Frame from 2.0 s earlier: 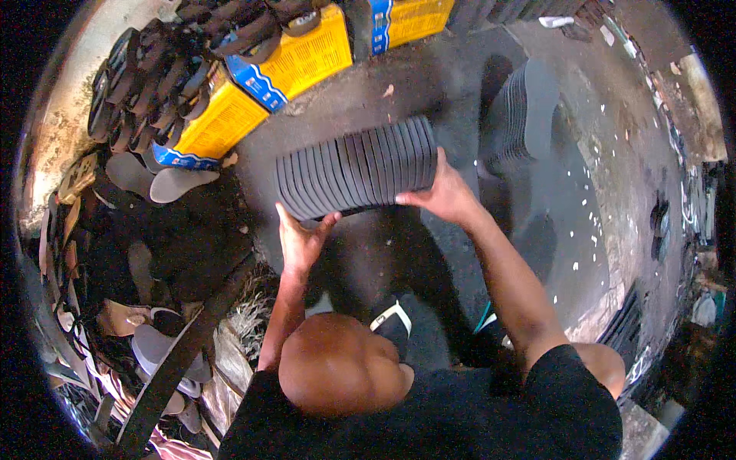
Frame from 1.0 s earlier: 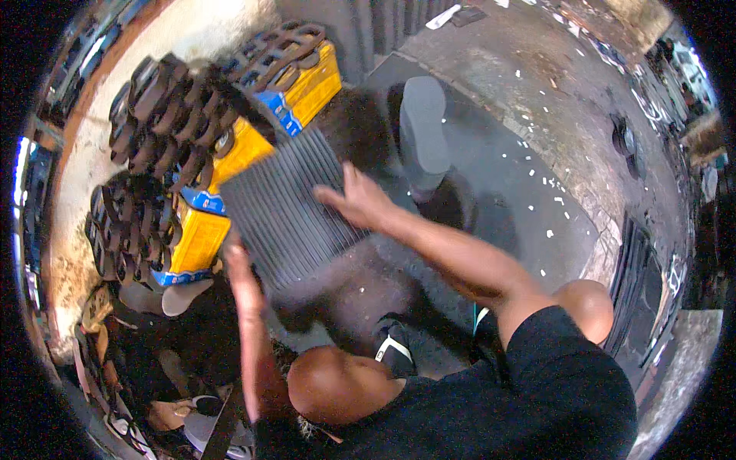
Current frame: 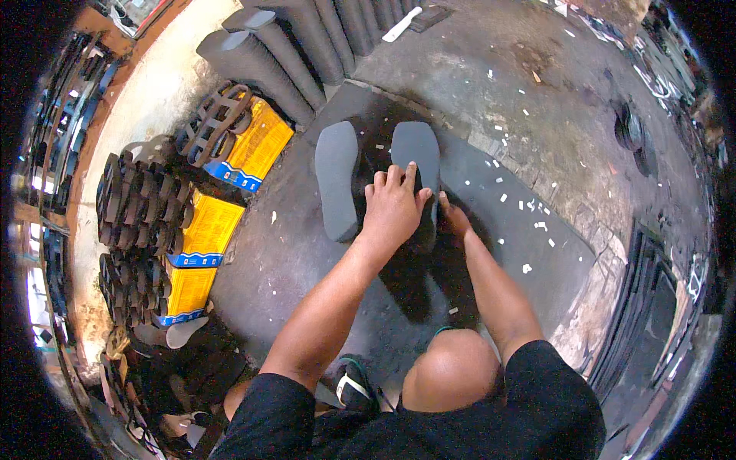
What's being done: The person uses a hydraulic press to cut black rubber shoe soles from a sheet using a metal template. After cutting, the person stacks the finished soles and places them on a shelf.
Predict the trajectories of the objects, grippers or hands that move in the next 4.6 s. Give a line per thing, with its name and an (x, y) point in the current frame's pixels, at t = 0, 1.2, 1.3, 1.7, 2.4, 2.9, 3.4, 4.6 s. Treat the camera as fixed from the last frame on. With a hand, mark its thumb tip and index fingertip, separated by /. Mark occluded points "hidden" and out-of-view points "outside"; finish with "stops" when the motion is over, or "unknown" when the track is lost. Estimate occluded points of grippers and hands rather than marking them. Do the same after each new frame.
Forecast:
stack of dark grey rubber soles: (415, 178) (404, 181) (406, 180) (459, 172) outside (367, 4) (369, 8) (375, 2)
stack of dark grey rubber soles: (338, 181) (355, 183) (356, 182) (393, 151) outside (330, 9) (333, 23) (348, 34)
left hand: (425, 192)/(410, 164) (342, 206)/(355, 205) (349, 204)/(366, 205) (369, 198)/(400, 203) outside (340, 23)/(355, 24) (338, 19)/(349, 24) (352, 25)/(356, 30)
right hand: (438, 193)/(432, 203) (414, 188)/(400, 196) (421, 186)/(406, 191) (476, 177)/(455, 171) outside outside outside (386, 1)/(381, 7)

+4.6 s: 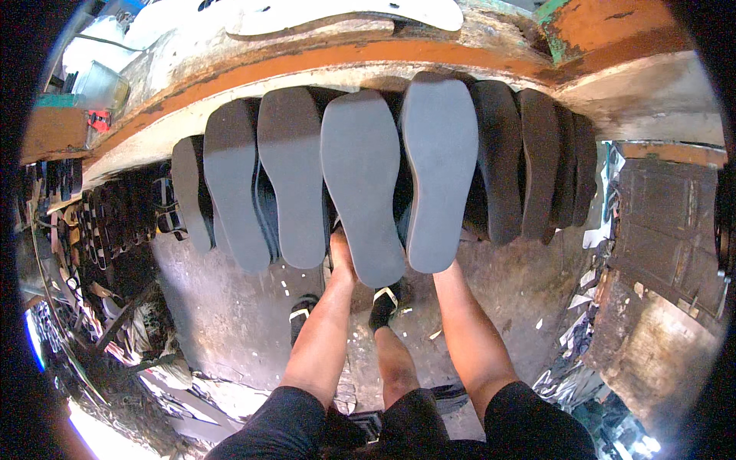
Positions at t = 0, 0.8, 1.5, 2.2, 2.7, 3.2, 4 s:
stack of dark grey rubber soles: (439, 170) (424, 169) (420, 149) (390, 167) stops
stack of dark grey rubber soles: (363, 184) (354, 166) (354, 150) (333, 163) stops
left hand: (342, 229)/(352, 219) (333, 234)/(356, 207) (364, 213)/(327, 200) (330, 290)/(296, 262) (288, 431)/(285, 426) (288, 427)/(285, 425) (335, 436)/(340, 433)
right hand: (422, 212)/(410, 211) (456, 221)/(425, 206) (424, 174)/(448, 175) (428, 201)/(433, 207) (476, 325)/(485, 318) (346, 358)/(353, 342) (208, 341)/(212, 325)

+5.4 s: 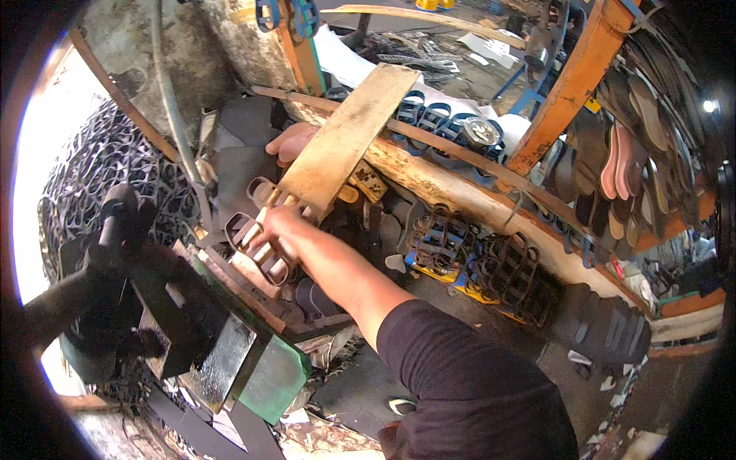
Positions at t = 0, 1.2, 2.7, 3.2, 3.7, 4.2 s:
pair of metal sole-shaped cutting dies: (269, 230) (544, 297) (551, 293) (522, 283) (546, 291) (582, 327)
left hand: (354, 441)/(351, 442) (344, 438)/(344, 427) (402, 422)/(391, 417) (411, 422)/(398, 417) (403, 426)/(391, 422) (368, 426)/(358, 417)
right hand: (261, 240)/(279, 215) (531, 311)/(537, 313) (536, 290)/(537, 282) (521, 297)/(521, 295) (537, 304)/(540, 303) (583, 289)/(588, 276)

